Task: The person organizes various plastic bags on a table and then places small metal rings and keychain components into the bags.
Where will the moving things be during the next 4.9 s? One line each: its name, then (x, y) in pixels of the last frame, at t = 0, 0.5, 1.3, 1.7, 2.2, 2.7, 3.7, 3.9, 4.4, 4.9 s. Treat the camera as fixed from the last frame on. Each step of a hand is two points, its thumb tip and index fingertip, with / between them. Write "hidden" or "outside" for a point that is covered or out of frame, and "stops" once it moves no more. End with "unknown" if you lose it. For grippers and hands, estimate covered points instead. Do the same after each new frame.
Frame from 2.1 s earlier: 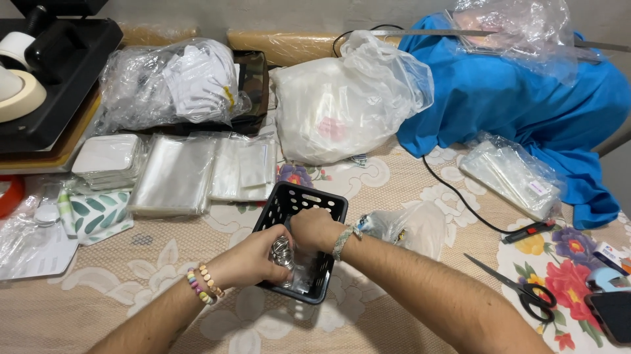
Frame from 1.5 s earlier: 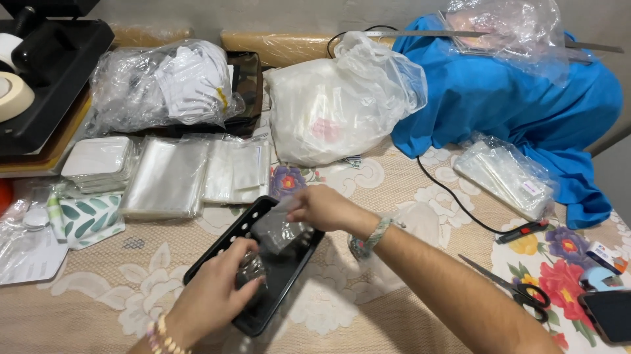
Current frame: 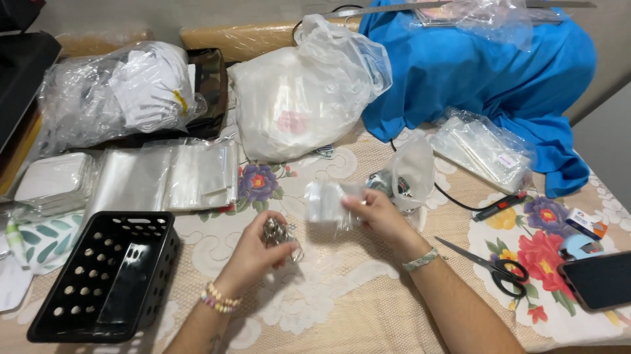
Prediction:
bunch of metal key rings: (277, 233) (281, 227) (265, 216) (280, 223) (295, 234) (283, 227) (263, 223) stops
stack of small clear bags: (331, 204) (335, 252) (310, 196) (321, 191) stops
small cluster of silver key rings: hidden hidden hidden hidden hidden (316, 243) hidden hidden (307, 229) (307, 229)
left hand: (293, 247)/(285, 230) (297, 238)/(289, 221) (283, 219)/(272, 209) (301, 234)/(290, 220) (314, 235)/(306, 226) (299, 226)/(297, 221) (335, 227)/(340, 219) (420, 189)/(423, 192) (410, 192)/(410, 196) (406, 196)/(403, 200)
right hand: (344, 204)/(344, 196) (340, 242)/(343, 225) (322, 188)/(330, 184) (317, 211)/(315, 217) (328, 227)/(312, 243) (320, 227)/(304, 239) (302, 249)/(304, 243) (303, 250)/(306, 241) (305, 244)/(311, 230) (318, 234)/(327, 224)

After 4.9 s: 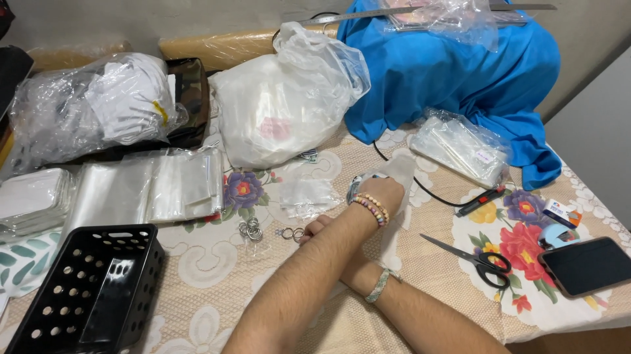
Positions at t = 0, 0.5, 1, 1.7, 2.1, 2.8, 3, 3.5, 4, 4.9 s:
translucent bag of colorful charms: (388, 181) (385, 180) (390, 179) (380, 192) stops
round black and yellow charm: hidden hidden hidden (294, 238) (289, 241) (292, 258) (293, 247) (288, 247) (289, 256) (281, 256)
single metal key ring: hidden hidden hidden (313, 240) (317, 241) (303, 250) (305, 245) (307, 244) (306, 247) (301, 250)
left hand: (391, 198)/(389, 201) (394, 197)/(394, 198) (396, 186)/(398, 189) (292, 236)/(295, 222) (285, 240)/(282, 235) (292, 247)/(293, 236) (297, 249)/(300, 236) (293, 248)/(296, 240) (310, 260)/(304, 254) (304, 255)/(301, 257)
right hand: (306, 240)/(314, 230) (358, 243)/(361, 237) (331, 222)/(331, 220) (316, 237)/(311, 242) (321, 235)/(320, 233) (302, 255)/(302, 257) (306, 248)/(305, 247) (312, 243)/(309, 239) (307, 248)/(307, 249) (300, 262)/(303, 250)

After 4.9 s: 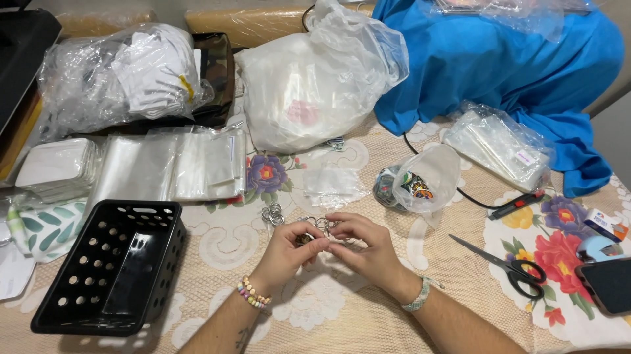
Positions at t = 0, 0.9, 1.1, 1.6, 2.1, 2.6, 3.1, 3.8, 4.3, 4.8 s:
round black and yellow charm: (307, 238) (309, 240) (310, 242) (317, 237) (326, 207) (324, 209) (324, 212) (324, 213) (325, 215) (304, 203)
single metal key ring: (328, 234) (326, 238) (328, 238) (332, 234) (340, 202) (338, 203) (336, 202) (336, 202) (336, 201) (322, 204)
left hand: (331, 239)/(327, 241) (326, 238)/(331, 235) (327, 239)/(332, 234) (324, 236)/(322, 227) (336, 214)/(334, 201) (338, 219)/(334, 204) (334, 223)/(330, 208) (333, 218)/(323, 213) (330, 217)/(321, 216) (315, 208)/(312, 201)
right hand: (327, 246)/(330, 233) (329, 248)/(324, 243) (330, 249)/(325, 245) (339, 239)/(339, 240) (343, 209)/(343, 214) (337, 208)/(342, 214) (331, 209)/(341, 217) (341, 210)/(351, 222) (335, 212)/(348, 221) (326, 216)/(324, 210)

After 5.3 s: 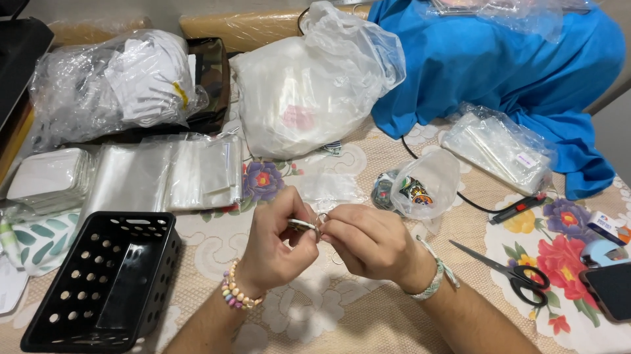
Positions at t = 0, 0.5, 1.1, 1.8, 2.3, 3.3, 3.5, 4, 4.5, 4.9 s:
round black and yellow charm: (302, 225) (307, 215) (316, 213) (319, 221) (327, 214) (362, 180) (368, 179) (368, 178) (349, 230) (354, 244)
single metal key ring: (321, 221) (318, 210) (328, 210) (329, 213) (332, 209) hidden hidden hidden hidden hidden
single small clear bag: hidden hidden hidden hidden hidden hidden hidden (330, 171) (317, 202) (324, 224)
left hand: (316, 231)/(307, 227) (312, 196)/(315, 198) (322, 196)/(328, 204) (320, 198)/(330, 211) (328, 215)/(333, 218) (334, 185)/(332, 175) (335, 193)/(329, 167) (319, 169)/(320, 158) (310, 198)/(299, 186) (302, 211)/(323, 215)
right hand: (327, 233)/(324, 227) (323, 223)/(319, 224) (332, 224)/(328, 219) (323, 241)/(327, 231) (328, 227)/(334, 229) (359, 180)/(374, 171) (364, 178)/(373, 156) (360, 169)/(359, 160) (333, 213)/(336, 204) (335, 224)/(332, 221)

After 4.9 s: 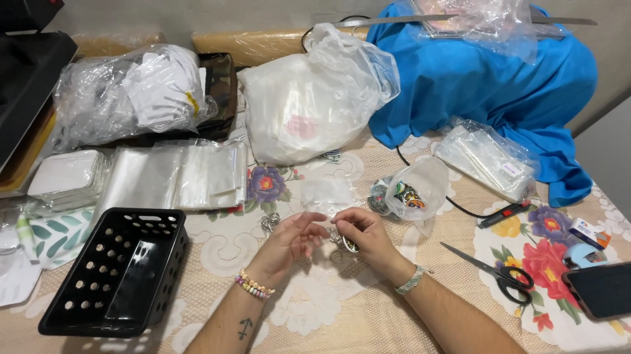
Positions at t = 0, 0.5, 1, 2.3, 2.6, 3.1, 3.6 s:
round black and yellow charm: (351, 242) (346, 248) (348, 241) (336, 234) (330, 232) (328, 241) (326, 245)
single small clear bag: (323, 222) (317, 218) (327, 229) (330, 236) (329, 235) (329, 239) (328, 242)
left hand: (303, 210)/(323, 215) (309, 215)/(313, 206) (326, 227)/(327, 221) (330, 231)/(333, 224) (323, 223)/(329, 218) (327, 225)/(334, 218) (328, 226)/(334, 223)
right hand: (334, 223)/(331, 220) (325, 236)/(323, 214) (329, 225)/(331, 223) stops

